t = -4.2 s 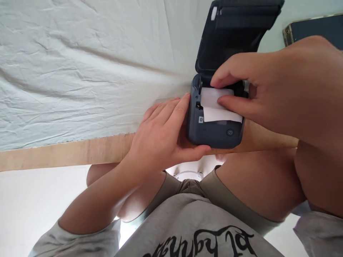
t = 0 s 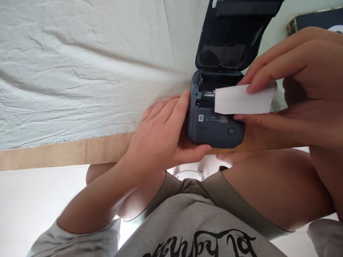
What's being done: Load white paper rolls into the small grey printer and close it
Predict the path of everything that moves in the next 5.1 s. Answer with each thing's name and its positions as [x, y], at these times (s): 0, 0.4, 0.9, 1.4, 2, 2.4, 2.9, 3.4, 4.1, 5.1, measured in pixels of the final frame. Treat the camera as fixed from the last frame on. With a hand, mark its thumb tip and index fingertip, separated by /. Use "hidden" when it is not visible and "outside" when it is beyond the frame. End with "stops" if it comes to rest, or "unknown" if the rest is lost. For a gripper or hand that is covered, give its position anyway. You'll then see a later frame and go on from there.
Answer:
thin white paper roll with wide black core: [245, 99] [240, 84] [234, 69] [226, 81] [218, 93] [216, 100] [220, 103] [221, 115] [222, 114] [218, 114]
left hand: [214, 150]/[195, 96] [209, 149]/[192, 94] [212, 152]/[193, 96] [214, 152]/[195, 95] [213, 152]/[195, 95] [214, 146]/[208, 106] [213, 146]/[210, 119] [212, 146]/[211, 121] [206, 147]/[206, 98] [210, 146]/[194, 92]

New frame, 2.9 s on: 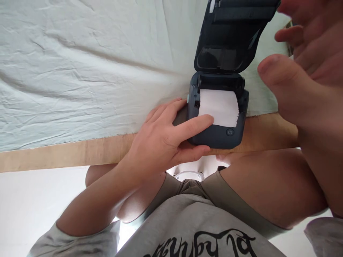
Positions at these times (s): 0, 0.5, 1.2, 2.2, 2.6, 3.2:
thin white paper roll with wide black core: [219, 104] [220, 117] [221, 116] [217, 115] stops
left hand: [212, 147]/[209, 121] [211, 147]/[210, 122] [205, 148]/[205, 99] [209, 147]/[193, 93] [208, 147]/[193, 93] [216, 149]/[196, 98]

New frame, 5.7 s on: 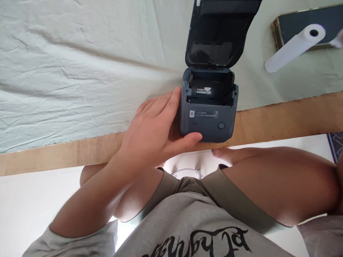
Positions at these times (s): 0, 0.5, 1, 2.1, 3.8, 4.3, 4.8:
thick white paper roll with narrow core: [295, 49] [295, 49] [256, 73] [288, 30] [210, 101] [215, 110] [210, 109]
left hand: [198, 130]/[185, 92] [203, 131]/[183, 90] [202, 129]/[185, 91] [202, 131]/[184, 91] [194, 130]/[202, 118] [195, 133]/[203, 97] [201, 133]/[193, 87]

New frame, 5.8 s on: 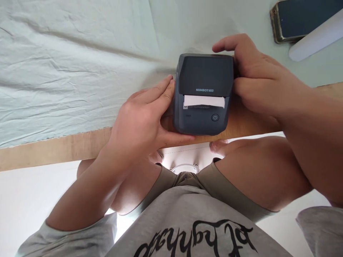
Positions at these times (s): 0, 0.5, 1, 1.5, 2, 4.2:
small grey label printer: [203, 95] [204, 94] [204, 98] [202, 103] [204, 98] [203, 106]
thin white paper roll with wide black core: [317, 39] [317, 39] hidden hidden hidden [228, 55]
thick white paper roll with narrow core: [204, 101] [205, 98] [205, 89] [207, 90] outside hidden
left hand: [201, 135]/[184, 81] [202, 124]/[182, 77] [192, 123]/[179, 82] [196, 125]/[178, 81] [191, 123]/[179, 82] [201, 140]/[194, 109]
right hand: [228, 86]/[206, 55] [218, 84]/[213, 51] [267, 4]/[237, 36] [208, 94]/[214, 78] outside/[266, 12] [196, 79]/[202, 38]

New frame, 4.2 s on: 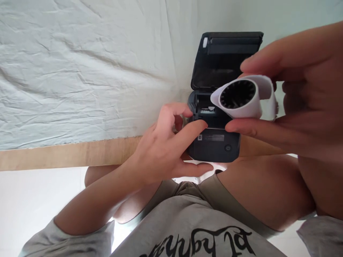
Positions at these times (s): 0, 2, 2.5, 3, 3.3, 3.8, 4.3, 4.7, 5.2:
thin white paper roll with wide black core: [244, 97] hidden [215, 117] [213, 118] [214, 121] [216, 123] [218, 129] [219, 134] [219, 133]
left hand: [211, 158]/[206, 129] [203, 127]/[191, 110] [201, 126]/[189, 107] [204, 123]/[190, 109] [206, 130]/[190, 108] [203, 134]/[192, 109] unknown

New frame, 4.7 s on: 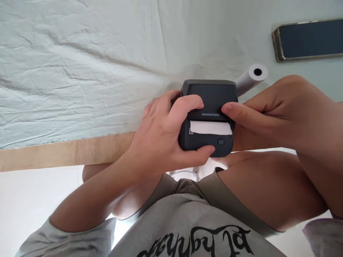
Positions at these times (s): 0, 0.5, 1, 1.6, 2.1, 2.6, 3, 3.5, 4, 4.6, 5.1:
thin white paper roll with wide black core: [211, 128] [209, 124] [213, 118] [212, 118] [208, 118] [211, 116] [212, 123] [211, 126] [206, 127] [209, 111] hidden
left hand: [204, 147]/[200, 110] [203, 142]/[201, 109] [205, 141]/[204, 107] [202, 136]/[202, 102] [199, 137]/[199, 102] [204, 137]/[202, 102] [206, 142]/[201, 103] [204, 155]/[190, 102] [210, 156]/[188, 107] [199, 138]/[187, 106] [200, 140]/[185, 104]
right hand: [212, 108]/[262, 128] [208, 107]/[256, 126] [225, 105]/[252, 130] [239, 114]/[249, 122] [242, 114]/[247, 123] [233, 110]/[249, 123] [236, 113]/[257, 127] [233, 106]/[255, 125] [217, 116]/[246, 124] [223, 92]/[224, 93] unknown

